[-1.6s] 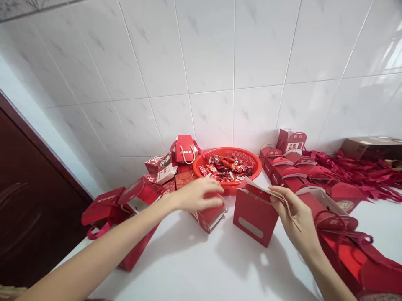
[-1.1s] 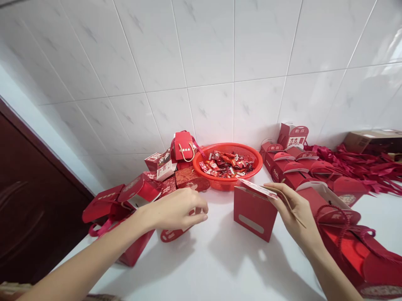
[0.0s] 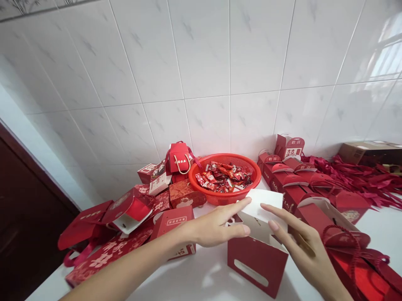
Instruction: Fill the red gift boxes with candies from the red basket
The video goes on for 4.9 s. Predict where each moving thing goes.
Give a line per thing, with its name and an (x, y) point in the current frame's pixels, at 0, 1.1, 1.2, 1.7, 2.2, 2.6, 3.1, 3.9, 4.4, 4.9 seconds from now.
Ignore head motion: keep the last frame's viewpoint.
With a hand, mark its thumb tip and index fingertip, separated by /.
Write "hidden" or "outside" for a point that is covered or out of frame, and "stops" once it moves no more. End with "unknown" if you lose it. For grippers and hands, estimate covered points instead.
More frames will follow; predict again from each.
red gift box with slot window and white lid: (258, 251) (255, 233) (255, 234) (254, 237) (254, 237) (254, 236) (256, 234) (256, 232) (255, 238) (253, 240)
thin flat gold strip: (301, 242) (299, 253) (300, 254) (303, 257) (303, 257) (303, 257) (302, 255) (302, 257) stops
red square candy packet with round emblem: hidden hidden hidden hidden hidden (229, 169) (231, 168) (233, 171) (252, 202) (258, 224)
left hand: (252, 232)/(252, 199) (225, 200)/(230, 183) (227, 199)/(232, 185) (232, 187)/(235, 182) (240, 180)/(233, 172) (229, 174)/(231, 170) (228, 170)/(232, 167) (230, 174)/(233, 168) (244, 197)/(253, 195) (249, 213)/(257, 212)
right hand: (269, 222)/(259, 207) (270, 242)/(269, 213) (270, 241)/(268, 213) (269, 238)/(262, 214) (268, 235)/(260, 214) (269, 238)/(264, 214) (269, 239)/(266, 212) (268, 240)/(264, 212) (262, 237)/(257, 209) (260, 237)/(255, 211)

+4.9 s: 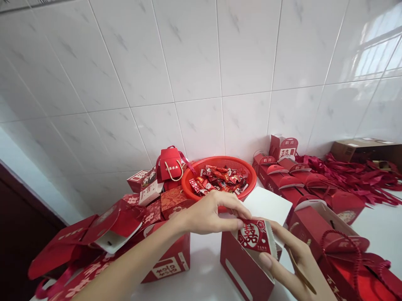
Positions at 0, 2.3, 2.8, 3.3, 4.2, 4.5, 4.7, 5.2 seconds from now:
red gift box with slot window and white lid: (250, 255) hidden hidden (251, 239) (250, 251) (251, 253) (252, 255) (253, 259)
thin flat gold strip: (303, 276) hidden hidden hidden (302, 272) (300, 269) stops
small red and white wrapped candy: hidden hidden hidden (207, 176) (211, 169) (213, 161) (214, 160) (251, 220)
left hand: (244, 225)/(253, 223) (216, 188)/(220, 180) (216, 171)/(218, 170) (209, 174)/(209, 175) (214, 170)/(216, 170) (217, 159)/(216, 158) (218, 159)/(217, 156) (253, 217)/(257, 205)

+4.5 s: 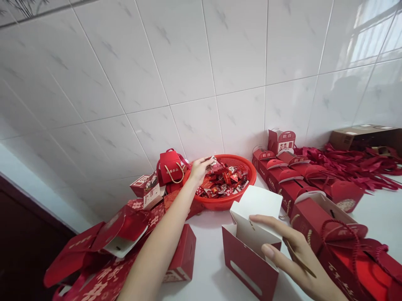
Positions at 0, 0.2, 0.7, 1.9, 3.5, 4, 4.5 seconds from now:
red gift box with slot window and white lid: (252, 249) (253, 251) (254, 254) (250, 255) hidden (370, 220) (376, 217)
small red gift box with rounded white flaps: (180, 255) (180, 255) (180, 255) (180, 255) (180, 255) (180, 255) (184, 279)
small red and white wrapped candy: (212, 161) (212, 161) (250, 218) hidden hidden hidden hidden
left hand: (216, 160)/(214, 158) (216, 159)/(214, 156) (251, 214)/(255, 203) (240, 228)/(237, 219) (218, 230)/(220, 221) (173, 225)/(177, 214) (185, 272)/(191, 238)
right hand: (262, 245)/(251, 220) (261, 248)/(251, 218) (261, 251)/(251, 215) (274, 218)/(265, 187) unknown

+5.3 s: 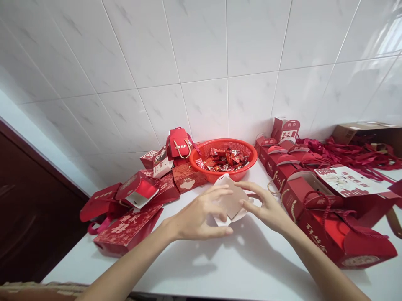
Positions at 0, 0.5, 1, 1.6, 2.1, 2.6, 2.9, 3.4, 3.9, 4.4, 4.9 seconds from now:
left hand: (229, 227)/(227, 227) (225, 219)/(226, 186) (225, 203)/(224, 184) (225, 177)/(229, 170) (227, 173)/(226, 172) (233, 159)/(229, 161) (231, 153)/(224, 161) (226, 149)/(229, 159) (229, 162)/(230, 164) (228, 177)/(236, 176) (231, 175)/(230, 176)
right hand: (238, 199)/(232, 185) (238, 216)/(240, 181) (240, 207)/(244, 183) (239, 208)/(239, 186) (238, 209)/(238, 188) stops

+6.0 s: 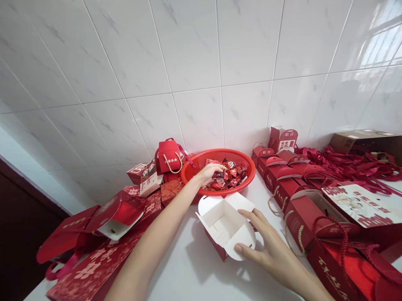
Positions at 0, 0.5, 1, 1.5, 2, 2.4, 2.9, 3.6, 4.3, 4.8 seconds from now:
small white and dark red candy pack: hidden hidden hidden (215, 165) (225, 181) (225, 181) (225, 181) (225, 181) (225, 181) hidden
left hand: (221, 172)/(226, 171) (220, 181)/(226, 182) (227, 195)/(231, 190) (224, 173)/(217, 178) (216, 173)/(217, 168) (217, 167)/(216, 168) (216, 166)/(215, 168) (214, 168)/(213, 167) (214, 157)/(215, 158) (233, 175)/(237, 174)

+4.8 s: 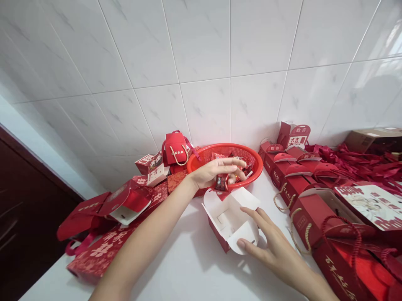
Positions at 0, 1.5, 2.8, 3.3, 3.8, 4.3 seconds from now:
handful of red and dark wrapped candies: (222, 181) (226, 223) stops
left hand: (241, 169)/(245, 168) (236, 174)/(231, 175) (233, 163)/(230, 167) (241, 184)/(243, 184) (236, 177)/(230, 173) (233, 186)/(238, 188)

